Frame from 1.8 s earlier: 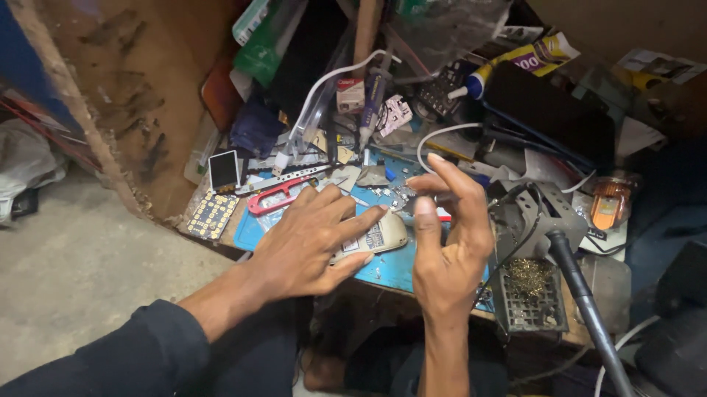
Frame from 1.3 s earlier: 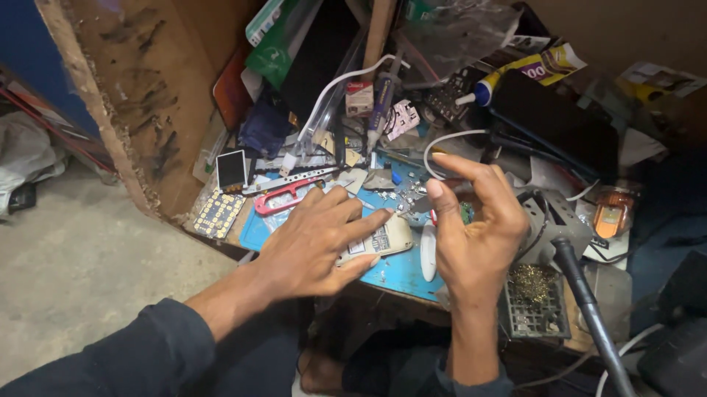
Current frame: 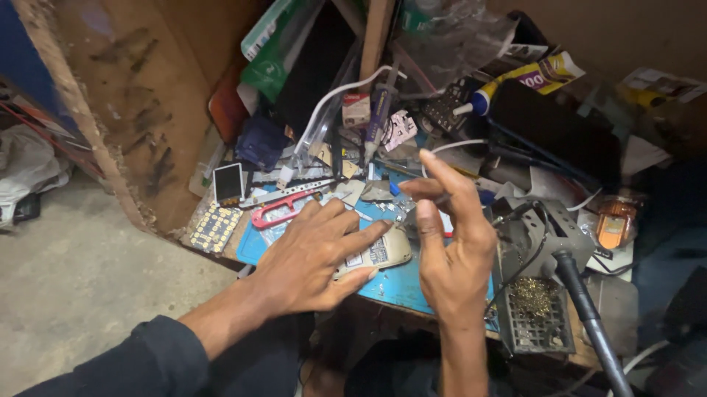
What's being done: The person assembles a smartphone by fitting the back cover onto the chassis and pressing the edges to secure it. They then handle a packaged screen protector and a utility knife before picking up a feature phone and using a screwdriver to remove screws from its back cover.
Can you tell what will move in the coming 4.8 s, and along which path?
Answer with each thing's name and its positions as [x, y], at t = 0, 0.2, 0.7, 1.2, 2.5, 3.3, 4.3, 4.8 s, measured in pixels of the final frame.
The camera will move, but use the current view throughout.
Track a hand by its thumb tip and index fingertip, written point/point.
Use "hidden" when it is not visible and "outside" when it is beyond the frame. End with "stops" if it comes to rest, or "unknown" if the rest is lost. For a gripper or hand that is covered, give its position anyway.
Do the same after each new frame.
beige feature phone: [370, 253] [371, 253] [370, 252] [371, 257] [372, 252] [419, 195] [356, 197] [355, 204]
silver precision screwdriver: [431, 207] [436, 208] [436, 205] [441, 208] [447, 204] [476, 223] [509, 239] [431, 226]
left hand: [368, 278]/[384, 225] [369, 279]/[385, 226] [369, 278]/[384, 226] [368, 283]/[384, 230] [371, 279]/[386, 223] [370, 265]/[342, 186] [351, 236]/[337, 155] [350, 232]/[354, 172]
right hand: [414, 203]/[431, 157] [414, 197]/[436, 155] [416, 205]/[438, 158] [422, 209]/[445, 157] [445, 200]/[472, 151] [430, 223]/[437, 206] [518, 211]/[469, 215] [450, 196]/[445, 190]

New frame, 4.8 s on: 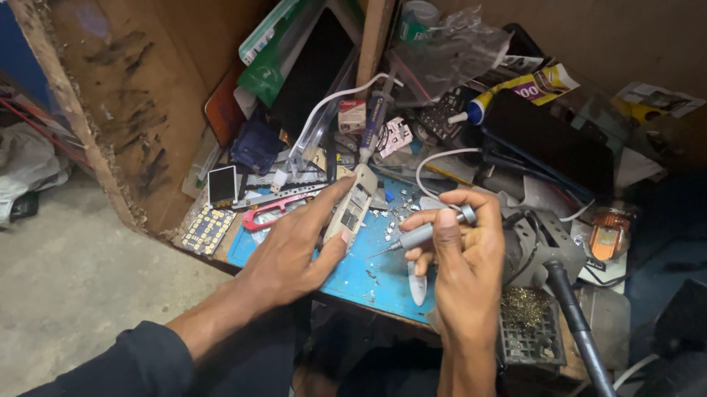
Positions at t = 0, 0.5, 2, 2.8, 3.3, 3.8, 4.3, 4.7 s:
beige feature phone: [350, 210] [355, 212] [371, 206] [370, 203] [370, 203] [369, 203] [366, 203] [362, 205]
silver precision screwdriver: [425, 233] [436, 223] [407, 226] [388, 229] [401, 216] [392, 199] [381, 197] [379, 197]
left hand: [345, 237]/[350, 177] [337, 260]/[357, 201] [365, 255]/[363, 213] [363, 253]/[366, 212] [365, 253]/[366, 211] [353, 237]/[366, 207] [349, 236]/[365, 198] [347, 227]/[357, 180]
right hand: [445, 204]/[441, 198] [415, 222]/[454, 191] [392, 232]/[415, 210] [381, 240]/[373, 197] [378, 214]/[395, 175] [380, 212]/[378, 190] [377, 216]/[370, 199] [371, 217]/[371, 197]

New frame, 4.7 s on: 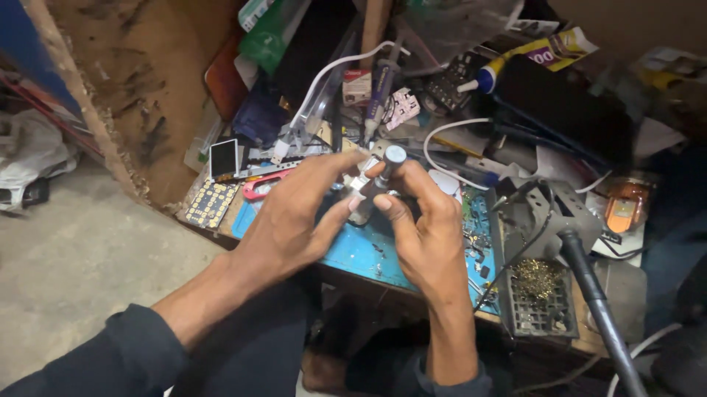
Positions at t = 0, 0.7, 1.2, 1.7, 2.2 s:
beige feature phone: [368, 182] [369, 185] [380, 181] [384, 181] [385, 180]
silver precision screwdriver: [386, 173] [378, 179] [415, 209] [421, 206] [424, 209]
left hand: [353, 205]/[362, 156] [379, 175]/[386, 161] [374, 188]/[393, 173] [376, 219]/[391, 185] [374, 218]/[393, 187]
right hand: [378, 194]/[377, 174] [375, 206]/[385, 183] [392, 220]/[398, 200] [394, 208]/[402, 201] [401, 206]/[408, 204]

